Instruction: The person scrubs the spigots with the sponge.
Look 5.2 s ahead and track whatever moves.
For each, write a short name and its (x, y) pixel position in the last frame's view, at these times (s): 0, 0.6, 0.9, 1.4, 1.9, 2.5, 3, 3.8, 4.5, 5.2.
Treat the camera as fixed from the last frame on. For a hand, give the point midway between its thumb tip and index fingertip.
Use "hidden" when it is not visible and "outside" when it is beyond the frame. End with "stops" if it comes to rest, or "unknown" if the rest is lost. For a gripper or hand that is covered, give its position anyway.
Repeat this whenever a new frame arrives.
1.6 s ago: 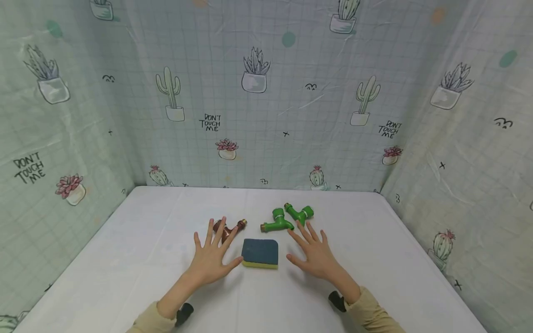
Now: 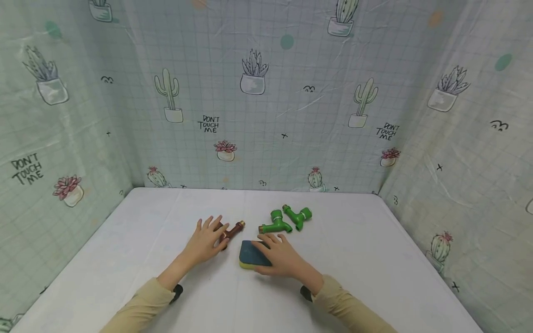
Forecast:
blue and yellow sponge: (254, 254) (253, 255) (253, 255) (253, 255) (258, 254) (274, 260) (286, 262) (293, 265) (289, 256) (285, 243)
brown spigot: (228, 235) (230, 234) (230, 234) (231, 233) (231, 233) (231, 234) (232, 234) (231, 229) (246, 230) (259, 241)
left hand: (226, 233) (226, 232) (228, 231) (229, 231) (229, 231) (229, 233) (229, 237) (227, 233) (248, 230) (258, 238)
right hand: (251, 256) (246, 256) (247, 256) (248, 256) (252, 255) (269, 260) (280, 264) (287, 266) (283, 255) (279, 243)

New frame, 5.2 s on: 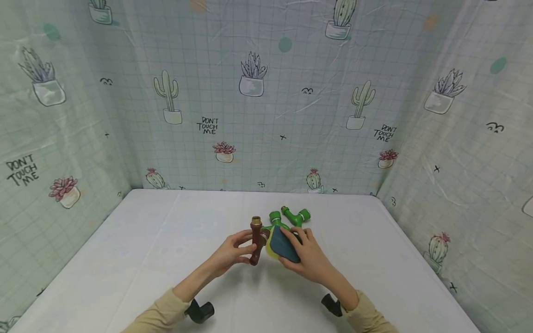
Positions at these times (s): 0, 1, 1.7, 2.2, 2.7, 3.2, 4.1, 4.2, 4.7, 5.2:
blue and yellow sponge: (283, 244) (273, 250) (274, 244) (273, 238) (283, 229) (273, 239) (284, 238) (287, 237) (280, 235) (276, 240)
brown spigot: (257, 241) (256, 270) (258, 248) (258, 249) (262, 245) (258, 248) (261, 246) (262, 246) (262, 248) (258, 247)
left hand: (256, 239) (257, 243) (251, 229) (252, 230) (251, 229) (253, 231) (251, 232) (250, 232) (254, 233) (249, 231)
right hand: (278, 243) (267, 250) (264, 244) (264, 238) (275, 228) (263, 240) (273, 241) (278, 238) (271, 237) (270, 242)

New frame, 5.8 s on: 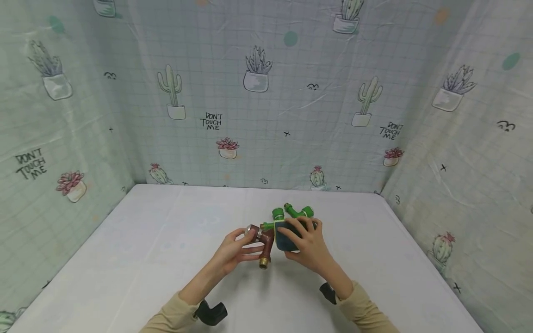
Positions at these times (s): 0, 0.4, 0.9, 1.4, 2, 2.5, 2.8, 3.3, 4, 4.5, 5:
blue and yellow sponge: (288, 235) (284, 241) (283, 237) (293, 242) (293, 234) (296, 233) (295, 244) (290, 234) (287, 242) (287, 247) (284, 246)
brown spigot: (266, 243) (266, 245) (273, 262) (266, 242) (266, 240) (262, 235) (259, 236) (277, 261) (266, 249) stops
left hand: (252, 231) (254, 235) (264, 256) (256, 245) (258, 246) (251, 240) (247, 232) (270, 258) (263, 252) stops
right hand: (280, 241) (277, 243) (272, 243) (281, 245) (283, 234) (287, 234) (286, 245) (281, 237) (276, 246) (277, 250) (273, 249)

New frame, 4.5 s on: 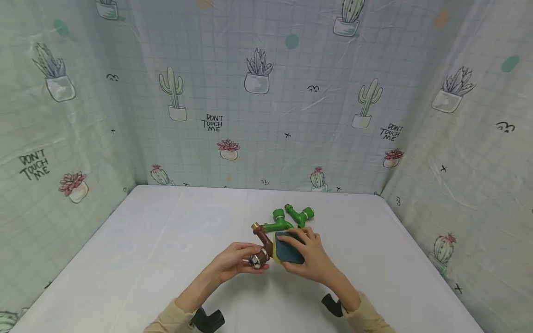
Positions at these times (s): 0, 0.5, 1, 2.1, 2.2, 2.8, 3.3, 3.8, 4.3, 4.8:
blue and yellow sponge: (289, 248) (286, 246) (300, 241) (292, 245) (293, 245) (282, 245) (296, 244) (277, 256) (286, 252) (297, 244)
brown spigot: (266, 248) (265, 247) (270, 252) (270, 250) (270, 249) (262, 241) (266, 247) (255, 245) (262, 249) (257, 254)
left hand: (261, 250) (264, 251) (262, 255) (263, 253) (263, 252) (260, 246) (255, 247) (253, 232) (260, 239) (257, 244)
right hand: (278, 251) (274, 250) (289, 244) (282, 247) (282, 247) (271, 250) (285, 248) (269, 263) (274, 257) (286, 247)

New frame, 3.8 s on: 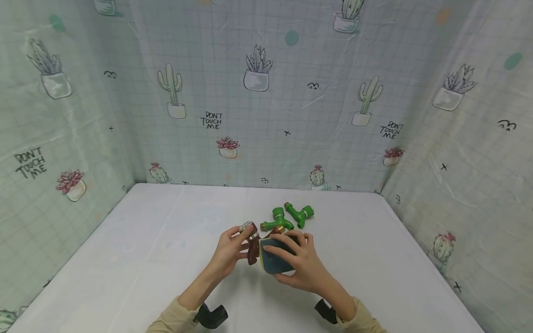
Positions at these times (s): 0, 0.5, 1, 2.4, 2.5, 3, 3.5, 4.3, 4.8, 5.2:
blue and yellow sponge: (276, 255) (285, 251) (296, 243) (296, 246) (293, 243) (295, 252) (299, 248) (290, 243) (297, 240) (291, 240)
brown spigot: (254, 244) (261, 248) (256, 253) (254, 249) (255, 251) (253, 246) (256, 249) (272, 268) (268, 266) (266, 270)
left hand: (252, 230) (260, 238) (256, 243) (252, 240) (254, 241) (249, 238) (254, 243) (273, 265) (268, 259) (267, 264)
right hand: (268, 262) (273, 256) (285, 246) (287, 253) (284, 249) (285, 258) (290, 252) (283, 249) stops

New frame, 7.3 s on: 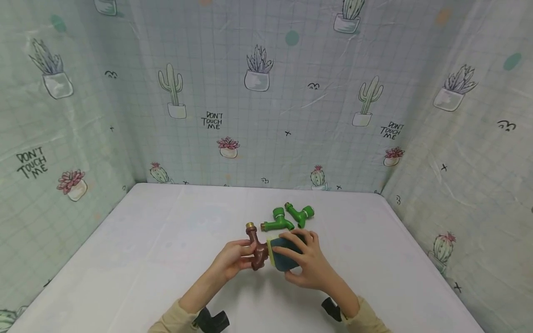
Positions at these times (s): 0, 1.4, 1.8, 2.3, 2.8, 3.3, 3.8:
blue and yellow sponge: (284, 253) (300, 237) (293, 233) (288, 242) (289, 245) (293, 242) (289, 240)
brown spigot: (258, 250) (267, 247) (266, 246) (262, 243) (258, 239) (262, 245) (261, 248)
left hand: (256, 243) (266, 253) (268, 247) (262, 241) (256, 235) (259, 240) (261, 242)
right hand: (277, 261) (291, 240) (284, 234) (279, 247) (281, 256) stops

